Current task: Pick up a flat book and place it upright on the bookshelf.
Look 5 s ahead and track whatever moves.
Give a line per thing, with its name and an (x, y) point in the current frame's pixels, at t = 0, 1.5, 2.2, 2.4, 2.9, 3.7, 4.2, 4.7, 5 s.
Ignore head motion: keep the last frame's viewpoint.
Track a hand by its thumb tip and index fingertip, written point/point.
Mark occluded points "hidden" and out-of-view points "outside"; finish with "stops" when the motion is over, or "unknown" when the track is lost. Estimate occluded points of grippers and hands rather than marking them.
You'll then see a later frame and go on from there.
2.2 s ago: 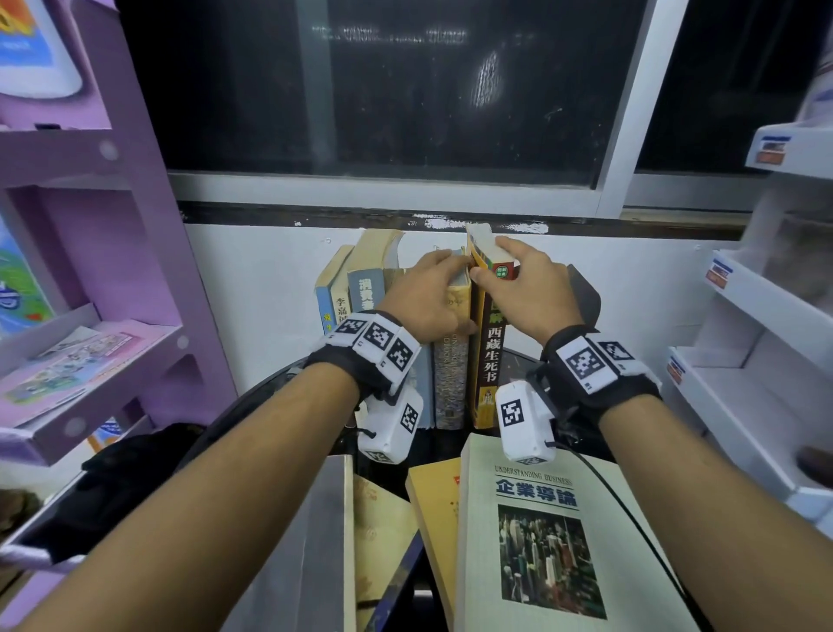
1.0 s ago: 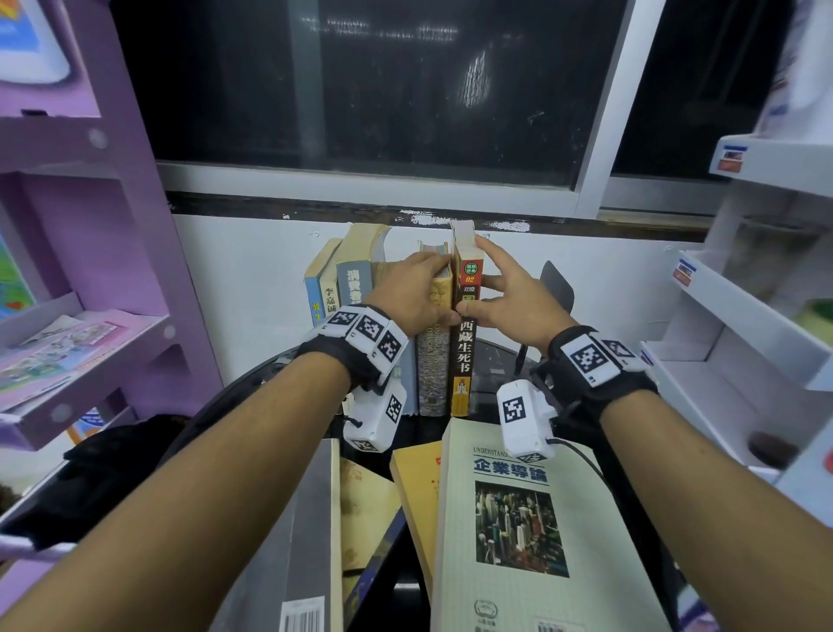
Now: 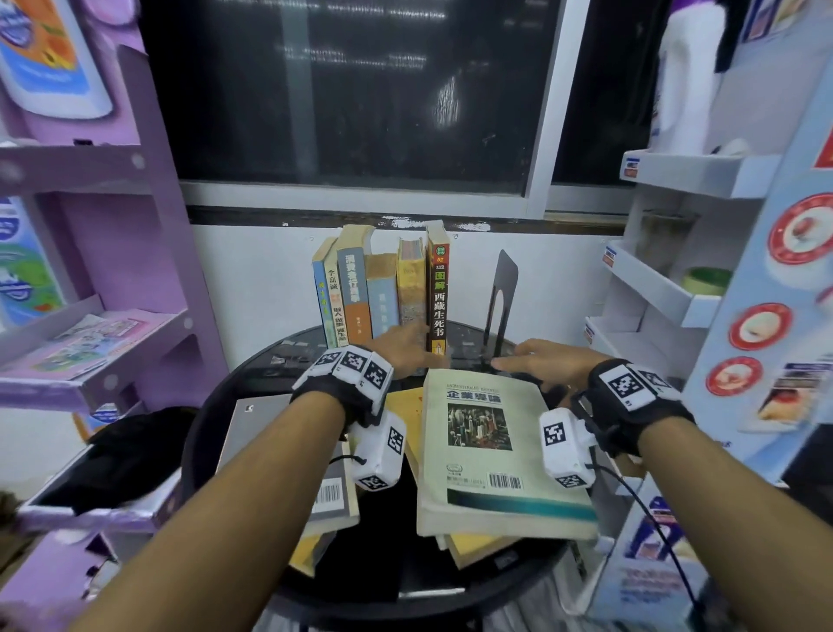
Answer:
pale green book with city photo: (488, 446) (485, 419) (470, 363) (476, 366) (476, 373) (490, 362) (518, 326) (491, 293) (475, 289)
left hand: (449, 355)/(429, 326) (458, 403)/(447, 371) (451, 290)/(423, 276) (451, 296)/(434, 279) (442, 296)/(446, 283) (440, 245)/(434, 231) (451, 246)/(435, 220) (459, 250)/(445, 226) (454, 251)/(444, 227)
right hand: (492, 357)/(511, 369) (514, 399)/(528, 364) (506, 350)/(533, 291) (511, 332)/(518, 285) (511, 321)/(501, 275) (510, 292)/(509, 246) (532, 263)/(540, 226) (501, 242)/(510, 220) (481, 241)/(492, 221)

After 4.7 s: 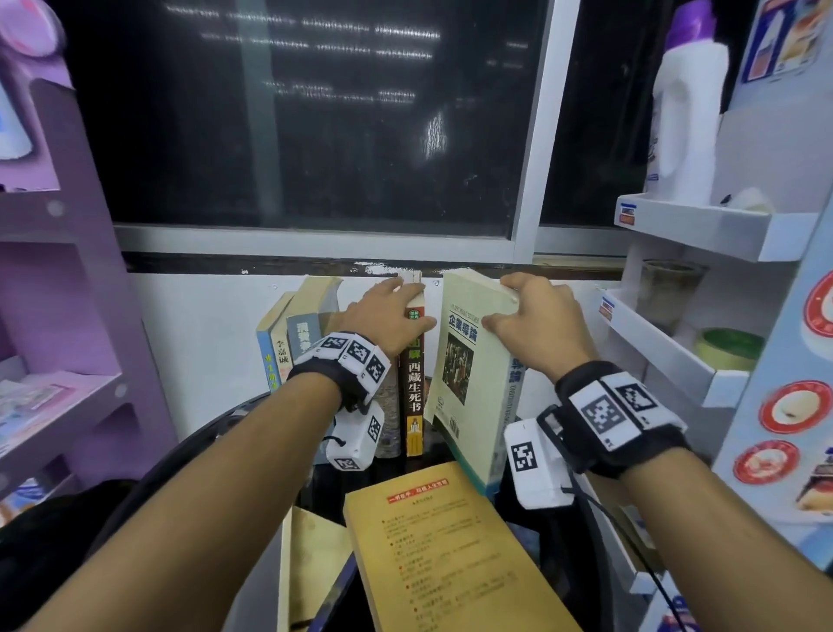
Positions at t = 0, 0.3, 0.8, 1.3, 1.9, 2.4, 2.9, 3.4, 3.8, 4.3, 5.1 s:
pale green book with city photo: (474, 375) (450, 359) (426, 362) (420, 365) (415, 371) (413, 372) (413, 372) (417, 377) (417, 387) (358, 436) (358, 436)
gray book with barcode: (260, 593) (260, 593) (260, 593) (260, 593) (260, 593) (260, 593) (260, 593) (260, 593) (260, 593) (260, 593) (253, 563)
left hand: (436, 315)/(421, 283) (430, 316)/(419, 285) (428, 316)/(418, 279) (426, 314)/(419, 281) (428, 320)/(418, 281) (425, 318)/(416, 281) (425, 319)/(416, 282) (429, 320)/(420, 282) (412, 334)/(404, 294) (337, 420)/(339, 395) (153, 570)/(148, 535)
right hand: (485, 313)/(495, 284) (462, 306)/(474, 281) (438, 316)/(449, 294) (426, 339)/(430, 290) (418, 366)/(422, 295) (419, 363)/(416, 297) (417, 364)/(424, 289) (419, 362)/(433, 294) (422, 363)/(432, 315) (363, 432)/(371, 411) (228, 551)/(270, 510)

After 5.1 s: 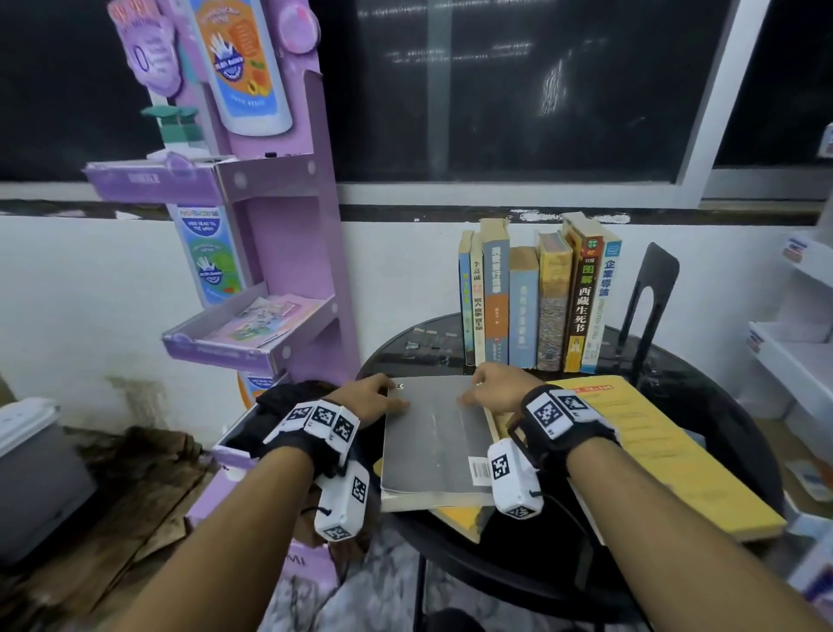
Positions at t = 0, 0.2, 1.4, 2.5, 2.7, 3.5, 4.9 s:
gray book with barcode: (436, 437) (435, 437) (437, 393) (479, 363) (514, 354) (684, 335) (620, 316)
left hand: (406, 403)/(392, 387) (412, 402)/(393, 390) (413, 361)/(402, 341) (473, 302)/(458, 279) (510, 286)/(501, 262) (625, 225)/(626, 215) (620, 248)/(616, 230)
right hand: (457, 397)/(474, 382) (447, 405)/(472, 385) (450, 373)/(481, 324) (506, 316)/(500, 286) (539, 292)/(532, 269) (727, 268)/(724, 257) (618, 262)/(617, 253)

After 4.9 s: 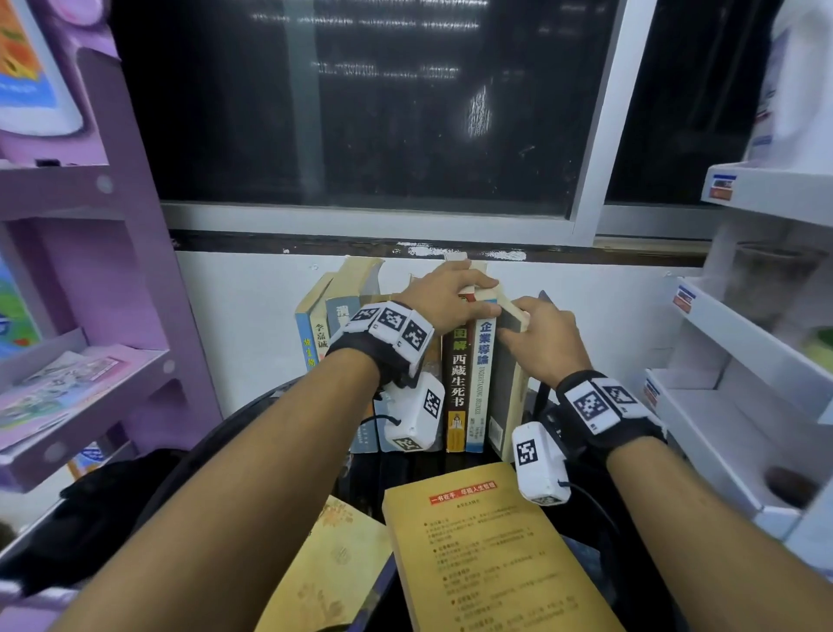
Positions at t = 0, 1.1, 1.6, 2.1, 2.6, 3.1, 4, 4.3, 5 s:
gray book with barcode: (509, 381) (488, 375) (484, 380) (484, 381) (486, 380) (499, 387) (542, 539) stops
yellow book with red banner: (488, 558) (488, 558) (488, 558) (488, 558) (488, 558) (488, 558) (488, 558) (488, 558) (510, 578)
left hand: (497, 308)/(495, 282) (495, 307)/(492, 283) (497, 309)/(491, 286) (493, 308)/(490, 285) (495, 310)/(491, 287) (493, 308)/(493, 288) (464, 403)/(454, 356) (455, 477)/(434, 431) (446, 534)/(421, 487)
right hand: (499, 323)/(499, 309) (486, 380)/(490, 297) (485, 386)/(487, 303) (482, 383)/(485, 303) (483, 383)/(489, 297) (487, 371)/(502, 294) (504, 452)/(514, 393) (499, 495)/(513, 441) (508, 553)/(516, 526)

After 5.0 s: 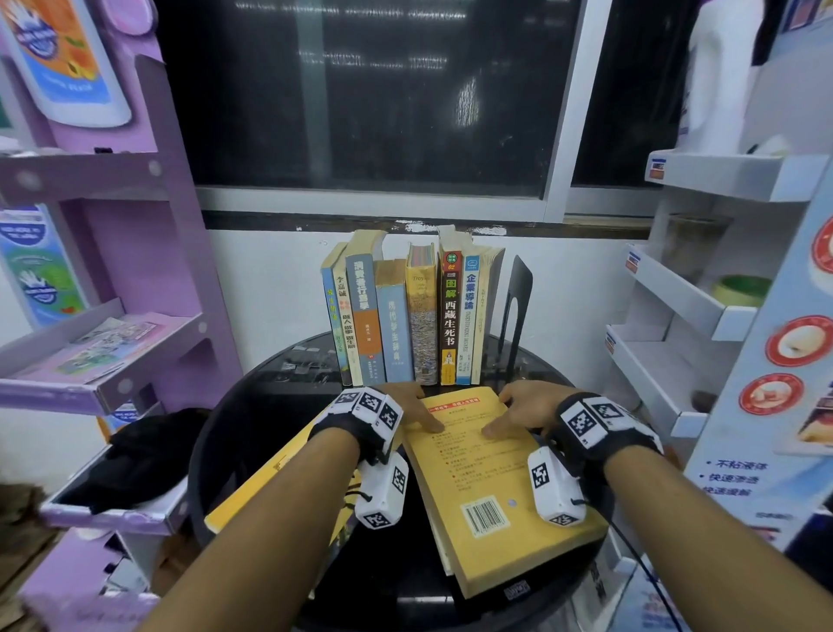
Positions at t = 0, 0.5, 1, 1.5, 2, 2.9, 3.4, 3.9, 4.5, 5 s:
yellow book with red banner: (492, 482) (492, 479) (503, 450) (499, 389) (480, 376) (538, 358) (542, 336) (523, 310) (504, 307) (495, 311)
left hand: (441, 426)/(421, 402) (446, 420)/(422, 392) (460, 380)/(450, 352) (479, 314)/(458, 290) (461, 306)/(440, 283) (453, 257)/(455, 243) (486, 253)/(484, 239) (500, 256)/(493, 238) (485, 282)/(484, 259) (483, 282)/(481, 254)
right hand: (486, 431)/(493, 419) (486, 433)/(490, 416) (503, 389)/(509, 373) (521, 323)/(538, 295) (508, 310)/(512, 292) (552, 276)/(548, 249) (553, 257)/(558, 240) (531, 242)/(542, 221) (507, 253)/(513, 238) (488, 254)/(492, 244)

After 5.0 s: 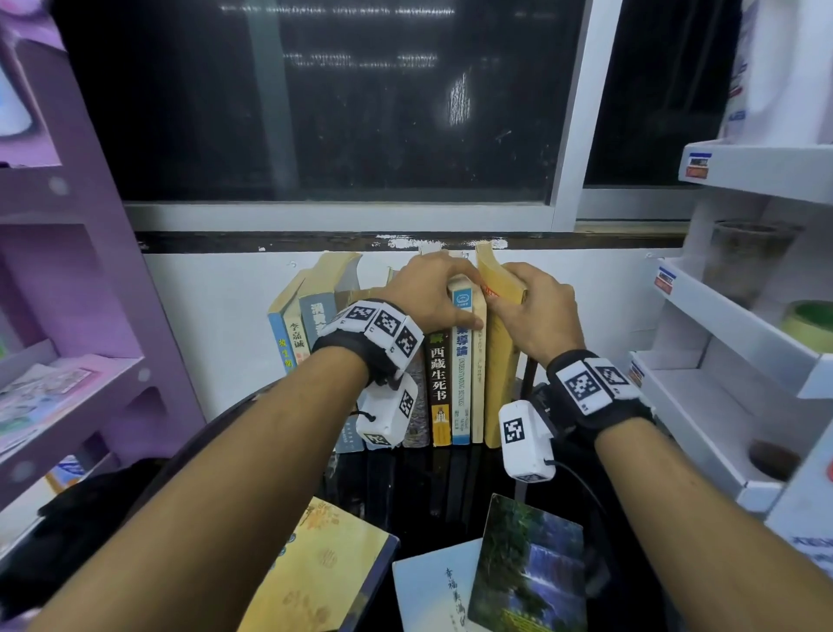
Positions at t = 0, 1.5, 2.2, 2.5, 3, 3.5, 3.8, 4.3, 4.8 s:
thin white book with colorful houses: (435, 593) (435, 593) (435, 593) (435, 593) (435, 593) (435, 593) (435, 593) (435, 593) (474, 620)
left hand: (483, 322)/(480, 284) (482, 320)/(475, 292) (482, 317)/(474, 293) (482, 317)/(475, 293) (482, 319)/(480, 283) (468, 377)/(470, 338) (456, 478)/(457, 430) (439, 630)/(433, 532) outside/(435, 550)
right hand: (489, 286)/(493, 272) (479, 354)/(479, 264) (481, 351)/(479, 265) (479, 352)/(480, 263) (484, 350)/(494, 269) (487, 417)/(489, 350) (480, 514)/(478, 446) (450, 622)/(442, 536) outside/(449, 543)

